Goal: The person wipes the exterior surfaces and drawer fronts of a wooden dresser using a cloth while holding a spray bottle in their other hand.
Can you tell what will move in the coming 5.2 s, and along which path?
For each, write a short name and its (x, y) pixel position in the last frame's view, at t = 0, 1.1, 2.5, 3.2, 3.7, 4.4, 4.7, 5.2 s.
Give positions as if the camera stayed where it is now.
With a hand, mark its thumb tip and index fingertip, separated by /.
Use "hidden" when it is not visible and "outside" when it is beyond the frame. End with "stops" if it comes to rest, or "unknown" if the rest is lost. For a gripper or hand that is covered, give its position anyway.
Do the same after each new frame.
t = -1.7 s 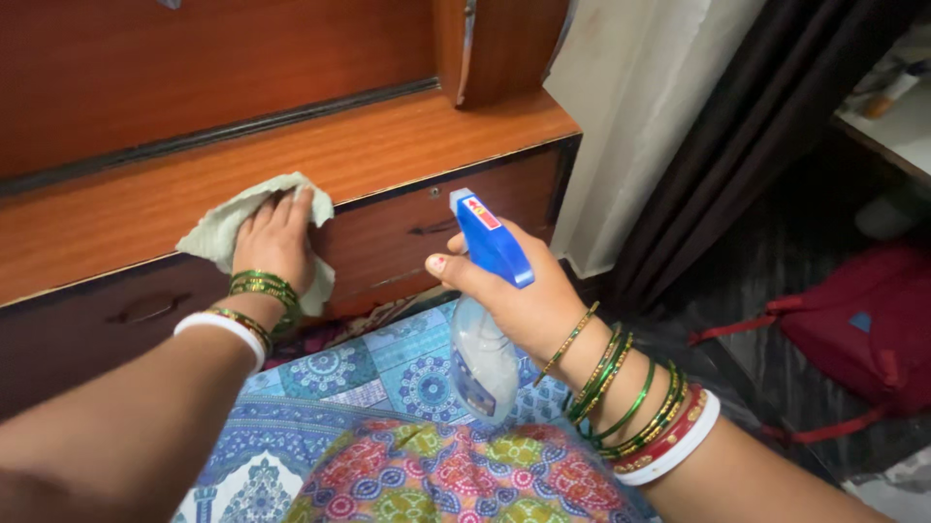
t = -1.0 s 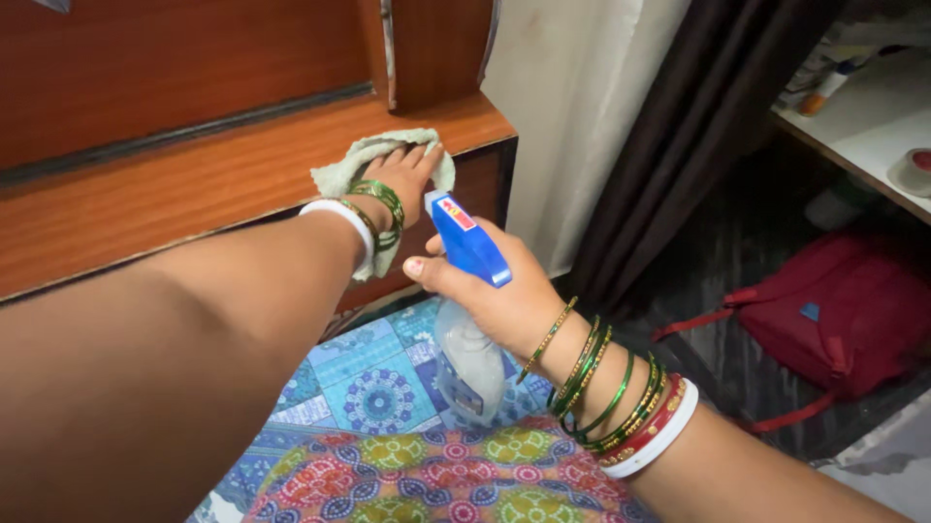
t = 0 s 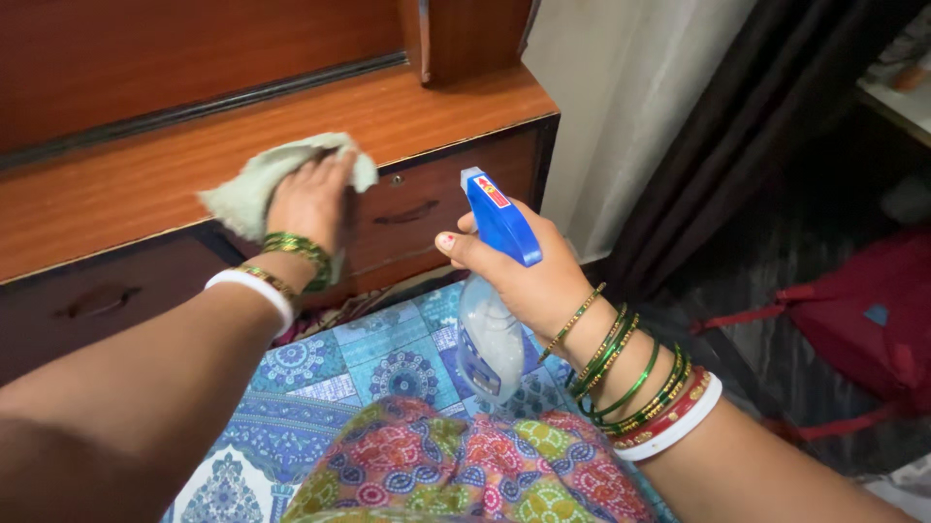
pale green cleaning cloth: (279, 182) (500, 110) (499, 107) (409, 167) (476, 170) (471, 213) (433, 202) (281, 252)
clear spray bottle with blue trigger head: (493, 293) (549, 288) (533, 266) (514, 283) (540, 284) (538, 273) (518, 272) (492, 290)
left hand: (336, 197)/(348, 150) (506, 142)/(568, 107) (541, 147)/(565, 91) (423, 219)/(457, 183) (484, 210)/(523, 168) (480, 246)/(487, 225) (435, 221)/(448, 195) (298, 281)/(300, 249)
right hand: (449, 242)/(463, 231) (514, 247)/(536, 238) (502, 223)/(521, 215) (481, 237)/(501, 224) (506, 239)/(524, 227) (505, 232)/(524, 223) (490, 231)/(507, 220) (455, 248)/(476, 236)

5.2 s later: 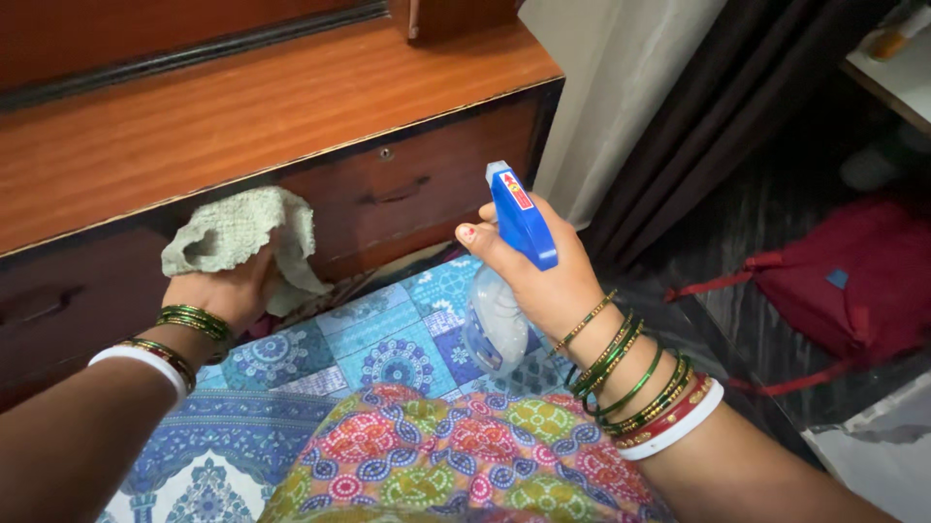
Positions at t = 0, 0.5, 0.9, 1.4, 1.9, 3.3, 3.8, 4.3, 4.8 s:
pale green cleaning cloth: (255, 238) (380, 184) (395, 196) (345, 282) (334, 208) (321, 245) (362, 257) (336, 253) (321, 283)
clear spray bottle with blue trigger head: (506, 279) (499, 290) (509, 290) (501, 294) (490, 292) (474, 295) (484, 288) (477, 291) (454, 300)
left hand: (277, 270)/(277, 233) (392, 235)/(415, 180) (408, 216)/(427, 174) (309, 266)/(299, 243) (301, 206)/(279, 173) (284, 199)/(301, 201) (326, 217)/(337, 216) (269, 221)/(293, 218) (276, 227)/(301, 235)
right hand: (466, 235)/(484, 219) (456, 246)/(471, 228) (468, 246)/(482, 227) (455, 250)/(472, 231) (444, 249)/(462, 231) (431, 254)/(448, 236) (446, 254)/(456, 234) (439, 253)/(447, 234) (417, 265)/(423, 242)

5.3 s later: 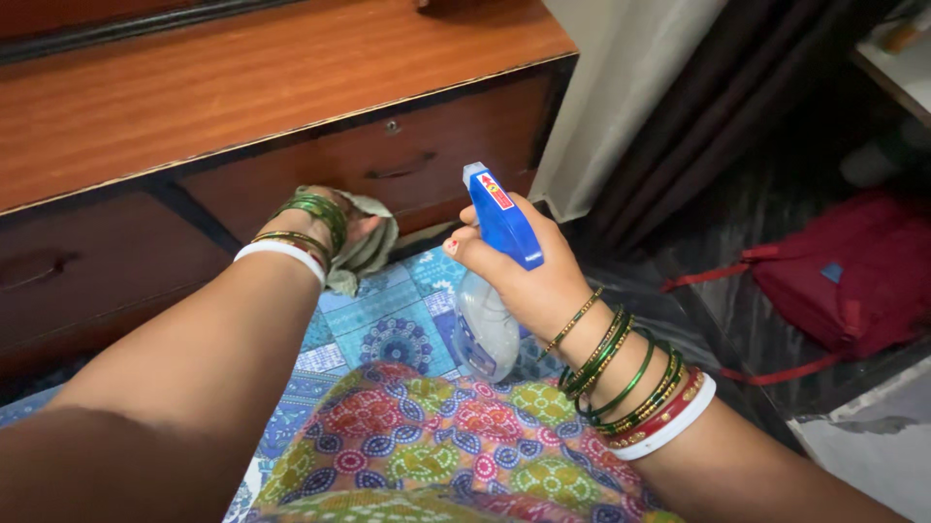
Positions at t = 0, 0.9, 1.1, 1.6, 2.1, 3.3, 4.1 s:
pale green cleaning cloth: (364, 238) (394, 202) (400, 199) (423, 198) (409, 201) (395, 221) (462, 172)
clear spray bottle with blue trigger head: (493, 282) (536, 281) (540, 287) (546, 284) (540, 284) (528, 289) (530, 285)
left hand: (366, 206)/(366, 219) (365, 193)/(382, 183) (372, 188)/(395, 173) (402, 185)/(415, 182) (369, 184)/(378, 180) (356, 202)/(371, 188) (436, 184)/(444, 150)
right hand: (460, 242)/(466, 222) (501, 245)/(505, 223) (504, 250)/(508, 230) (512, 244)/(514, 225) (508, 248)/(511, 228) (495, 255)/(497, 234) (498, 249)/(500, 227)

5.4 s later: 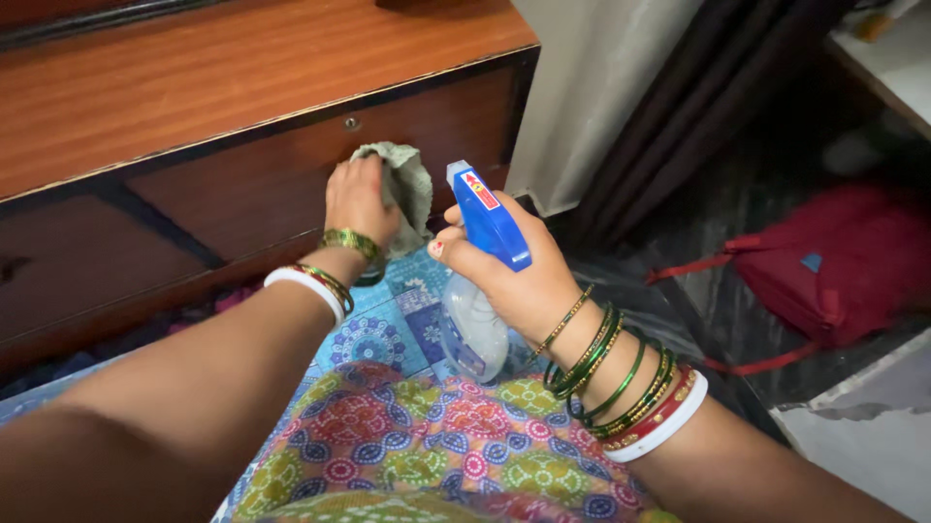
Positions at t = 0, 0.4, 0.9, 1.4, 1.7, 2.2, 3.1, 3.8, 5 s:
pale green cleaning cloth: (403, 189) (407, 177) (395, 205) (320, 224) (355, 209) (421, 191) (499, 132) (421, 212) (516, 120)
clear spray bottle with blue trigger head: (480, 282) (504, 282) (505, 283) (510, 288) (506, 288) (524, 284) (540, 268) (527, 246) (537, 252)
left hand: (388, 205)/(379, 162) (388, 185)/(395, 146) (382, 162)/(391, 149) (279, 216)/(260, 201) (325, 192)/(308, 185) (376, 175)/(397, 169) (496, 122)/(496, 125) (381, 174)/(389, 188) (514, 99)/(509, 96)
right hand: (442, 246)/(452, 222) (469, 244)/(474, 223) (468, 246)/(473, 226) (474, 255)/(479, 235) (473, 253)/(477, 232) (491, 248)/(494, 226) (509, 231)/(516, 213) (486, 197)/(497, 203) (508, 213)/(516, 200)

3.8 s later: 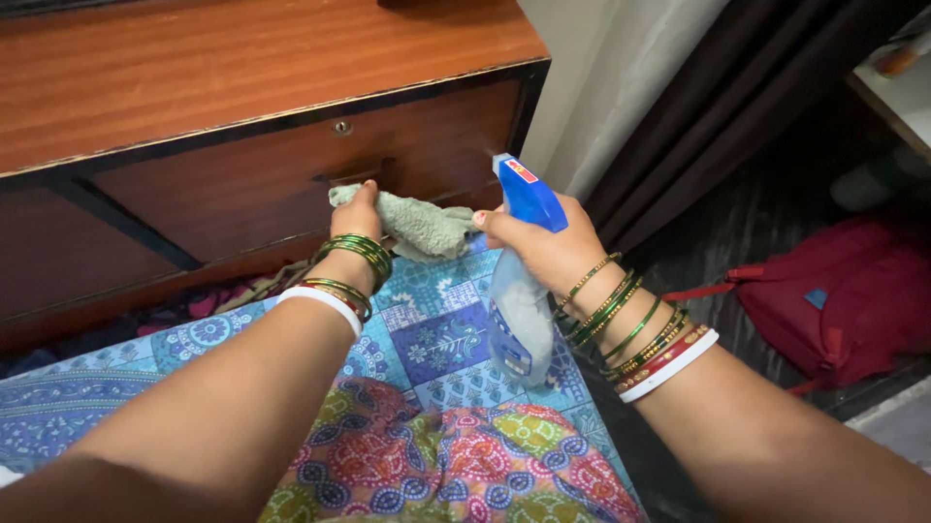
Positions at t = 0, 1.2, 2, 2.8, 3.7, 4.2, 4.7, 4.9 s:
pale green cleaning cloth: (415, 225) (520, 136) (393, 220) (524, 114) (474, 192) (293, 252) (312, 265) (350, 262)
clear spray bottle with blue trigger head: (522, 276) (532, 285) (524, 292) (528, 292) (524, 290) (480, 302) (491, 311) (497, 306)
left hand: (375, 183)/(383, 198) (520, 115)/(515, 111) (365, 196)/(353, 205) (530, 119)/(511, 108) (464, 184)/(453, 189) (243, 228)/(237, 242) (296, 271)/(278, 271) (344, 262)/(329, 261)
right hand: (481, 220)/(493, 227) (504, 240)/(513, 226) (492, 250)/(502, 237) (496, 253)/(504, 236) (490, 249)/(497, 232) (444, 265)/(452, 247) (452, 274)/(459, 258) (459, 272)/(466, 258)

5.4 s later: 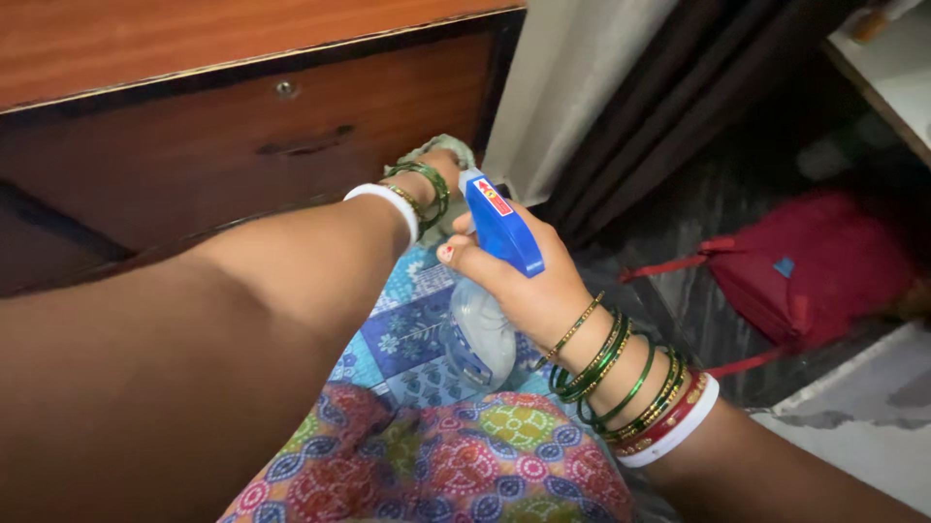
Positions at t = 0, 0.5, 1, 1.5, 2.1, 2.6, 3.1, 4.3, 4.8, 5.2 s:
pale green cleaning cloth: (441, 163) (407, 197) (143, 288) (225, 239) (132, 230) (18, 187) (39, 199) outside (32, 123) outside
clear spray bottle with blue trigger head: (489, 289) (488, 283) (420, 310) (399, 323) (383, 334) (362, 325) (317, 341) (155, 343) (170, 338) (87, 378)
left hand: (468, 186)/(457, 177) (414, 194)/(400, 193) (107, 276)/(99, 283) (244, 221)/(241, 230) (81, 207)/(30, 210) outside (39, 167)/outside outside (86, 121)/(72, 93) outside
right hand: (450, 251)/(455, 233) (449, 244)/(455, 221) (372, 274)/(380, 247) (343, 287)/(358, 260) (324, 297)/(338, 266) (296, 291)/(311, 257) (246, 309)/(262, 274) (47, 293)/(83, 247) (57, 287)/(104, 240) outside/(11, 286)

